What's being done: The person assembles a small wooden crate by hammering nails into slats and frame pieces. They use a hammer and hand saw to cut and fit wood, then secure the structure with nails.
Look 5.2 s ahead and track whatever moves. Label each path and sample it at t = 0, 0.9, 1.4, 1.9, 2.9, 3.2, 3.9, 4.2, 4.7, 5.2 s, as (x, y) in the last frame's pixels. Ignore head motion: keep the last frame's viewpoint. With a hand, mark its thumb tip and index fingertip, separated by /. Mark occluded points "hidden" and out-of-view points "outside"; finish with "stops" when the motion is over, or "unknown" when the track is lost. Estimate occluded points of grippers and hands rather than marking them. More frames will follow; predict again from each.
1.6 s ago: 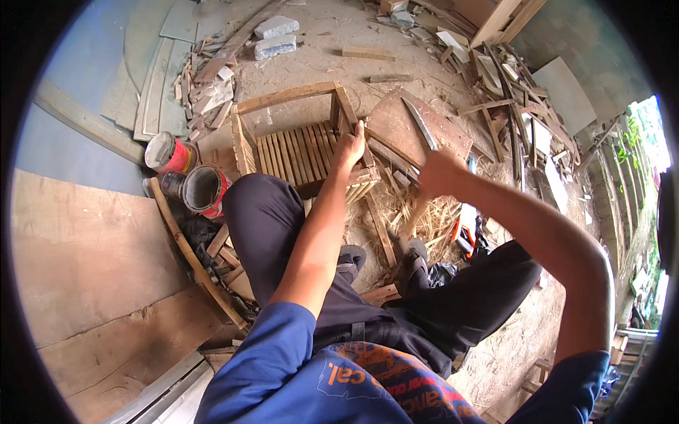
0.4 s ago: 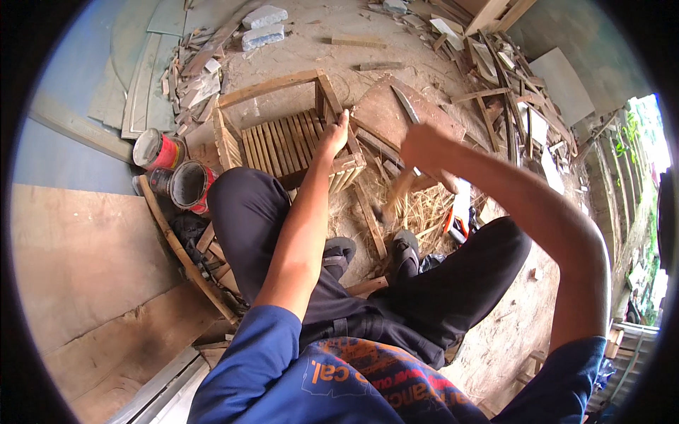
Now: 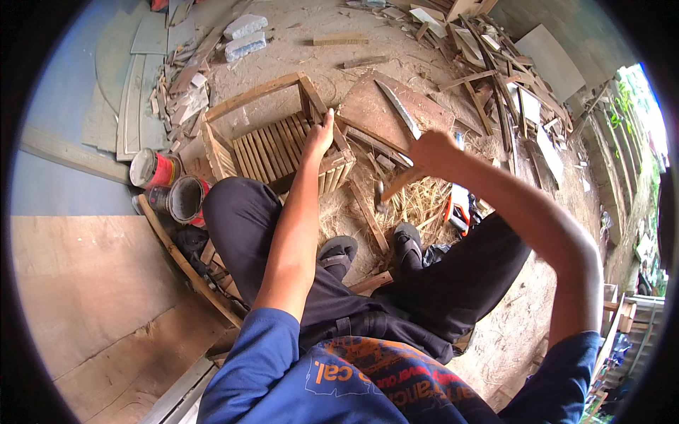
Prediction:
small slatted wooden crate: (276, 138) (278, 151) (269, 163) (270, 159) (274, 155) (269, 159) (281, 166) (284, 159) (292, 156) (283, 165)
claw hammer with wooden handle: (403, 179) (386, 213) (382, 216) (376, 203) (378, 197) (383, 198) (393, 192) (392, 190) stops
left hand: (332, 109)/(323, 130) (319, 155)/(295, 116) (256, 153)/(260, 116) (253, 97)/(257, 109) (275, 98)/(265, 108) (279, 105)/(271, 108) (353, 170)/(333, 160) (362, 150)/(344, 142) (379, 115)/(357, 119) (336, 131)/(313, 135)
right hand: (426, 171)/(427, 167) (406, 214)/(403, 204) (408, 217)/(402, 206) (401, 203)/(398, 194) (402, 199)/(398, 191) (408, 203)/(405, 194) (416, 193)/(414, 187) (418, 194)/(416, 187) (412, 191)/(413, 184) (413, 188)/(414, 182)

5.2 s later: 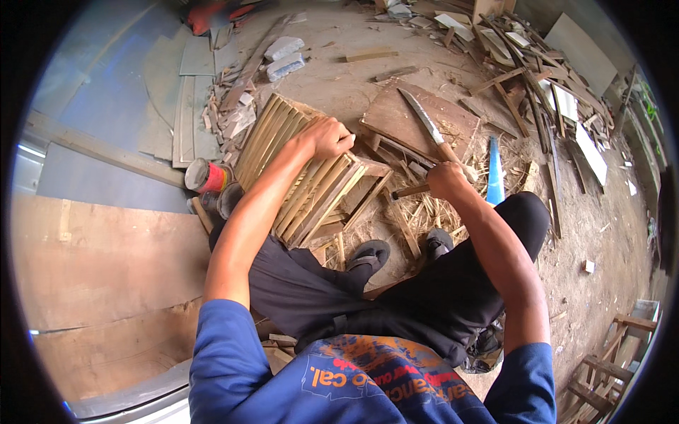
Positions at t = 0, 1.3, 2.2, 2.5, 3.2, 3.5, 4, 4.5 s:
claw hammer with wooden handle: (416, 190) (445, 215) hidden hidden hidden (434, 203) stops
left hand: (350, 140)/(331, 145) (344, 118)/(342, 117) (392, 128)/(396, 119) (521, 234)/(529, 229) (503, 286)/(503, 279) (495, 284)/(495, 277) (486, 284)/(484, 275) (487, 284)/(484, 276)
right hand: (436, 191)/(438, 186) (450, 222)/(453, 216) (480, 188)/(474, 188) (502, 288)/(499, 290) (467, 334)/(475, 333) (477, 336)/(476, 336) (484, 336)/(481, 335) (483, 338)/(478, 338)

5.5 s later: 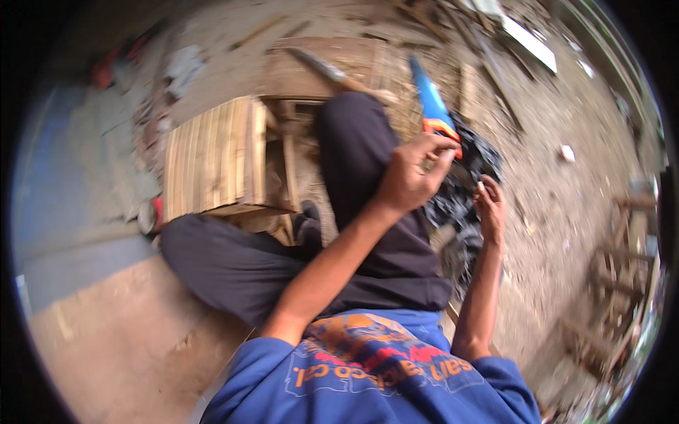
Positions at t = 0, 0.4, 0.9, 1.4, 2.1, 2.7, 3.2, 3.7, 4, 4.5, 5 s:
small slatted wooden crate: (225, 159) (225, 159) (225, 159) (225, 159) (225, 159) (230, 166) (231, 155) (238, 139) (240, 154) (238, 154) (227, 142)
claw hammer with wooden handle: (373, 142) (373, 142) (373, 142) (372, 142) (365, 148) (306, 167) (296, 136) (293, 167) (322, 163) (323, 142) (311, 133)
small metal nail: (480, 184) (344, 118) (240, 76) (238, 96) (230, 100) (188, 143) (166, 173) (181, 109) (170, 129) (189, 192) (173, 180)
left hand: (450, 153)/(455, 145) (343, 133)/(345, 117) (242, 81)/(241, 78) (243, 99)/(243, 95) (230, 102)/(232, 99) (169, 179)/(167, 182) (166, 174)/(164, 174) (177, 115)/(177, 115) (172, 132)/(171, 133) (189, 190)/(192, 187) (175, 179)/(178, 176)
right hand: (480, 185)/(480, 176) (347, 118)/(352, 105) (319, 91)/(337, 101) (364, 143)/(375, 135) (360, 143)/(370, 148) (294, 149)/(296, 155) (280, 133)/(290, 138) (277, 174)/(285, 165) (309, 165)/(316, 156) (312, 145)/(316, 137) (299, 135)/(304, 120)

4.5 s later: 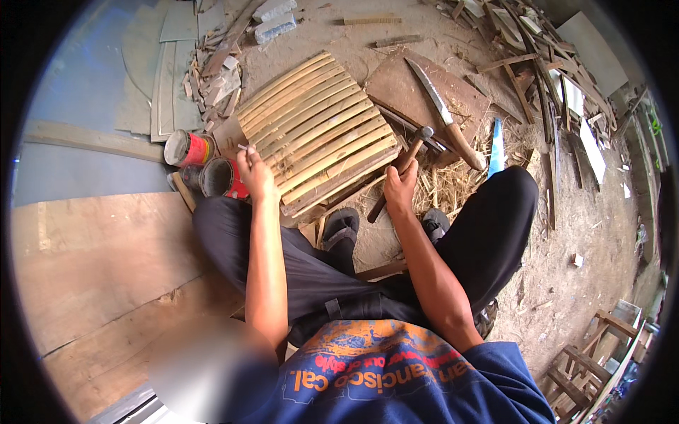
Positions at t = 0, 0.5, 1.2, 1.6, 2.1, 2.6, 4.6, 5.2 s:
small slatted wooden crate: (316, 136) (311, 118) (299, 119) stops
claw hammer with wooden handle: (403, 166) (397, 153) (416, 144) (419, 187) (406, 182) (406, 163) (409, 153) (396, 158)
small metal nail: (245, 147) (232, 126) (227, 121) (358, 116) (355, 127) (357, 131) hidden hidden
left hand: (246, 146)/(250, 144) (235, 126)/(239, 124) (231, 124)/(229, 118) (358, 121)/(359, 118) (356, 130)/(353, 125) (356, 135)/(355, 129) (357, 161)/(342, 107) (354, 153)/(341, 102)
right hand: (392, 164)/(398, 158) (385, 149)/(395, 137) (410, 131)/(404, 140) (419, 178)/(418, 180) (403, 170)/(404, 174) (395, 172)/(410, 152) (400, 179)/(410, 155) (398, 175)/(405, 157)

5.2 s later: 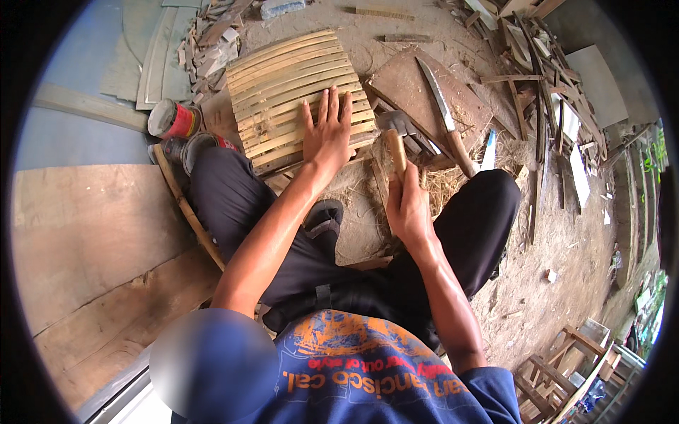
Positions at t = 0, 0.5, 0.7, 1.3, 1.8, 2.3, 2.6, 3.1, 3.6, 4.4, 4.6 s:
claw hammer with wooden handle: (399, 159) (410, 157) (500, 210) (398, 166) (402, 188) (498, 196) (414, 162) (404, 197) (402, 206) (397, 213) (397, 213)
left hand: (350, 145)/(346, 92) (351, 147)/(348, 92) (351, 149)/(347, 94) (351, 147)/(349, 94) (347, 143)/(345, 93) (348, 146)/(340, 93) (349, 150)/(336, 93) (357, 147)/(348, 101) (352, 140)/(345, 127) (352, 136)/(346, 118) (349, 135)/(345, 118)
right hand: (398, 176)/(408, 158) (404, 182)/(411, 170) (419, 188)/(417, 182) (396, 180)/(403, 188) (390, 201)/(396, 206) (421, 186)/(411, 173) (415, 196)/(397, 209) (403, 212)/(385, 229) (405, 208)/(388, 226) (393, 211)/(384, 230) (392, 210)/(383, 230)

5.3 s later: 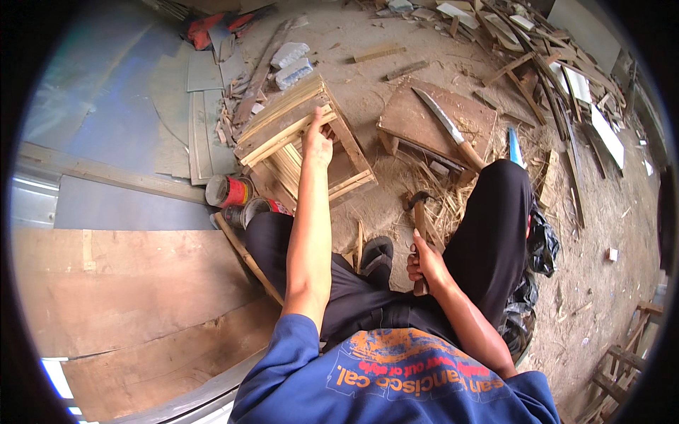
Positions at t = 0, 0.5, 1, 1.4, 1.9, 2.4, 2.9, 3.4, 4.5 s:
small slatted wooden crate: (303, 146) (312, 143) (298, 134) (297, 128) (300, 116) (298, 110) (298, 121) (300, 134) (322, 151)
left hand: (326, 110)/(328, 114) (359, 110)/(359, 124) (345, 114)/(343, 117) (341, 104)/(338, 112) (339, 106)/(336, 113) (343, 107)/(328, 108) (348, 123)/(332, 124) (359, 141)/(325, 131) (399, 169)/(379, 158)

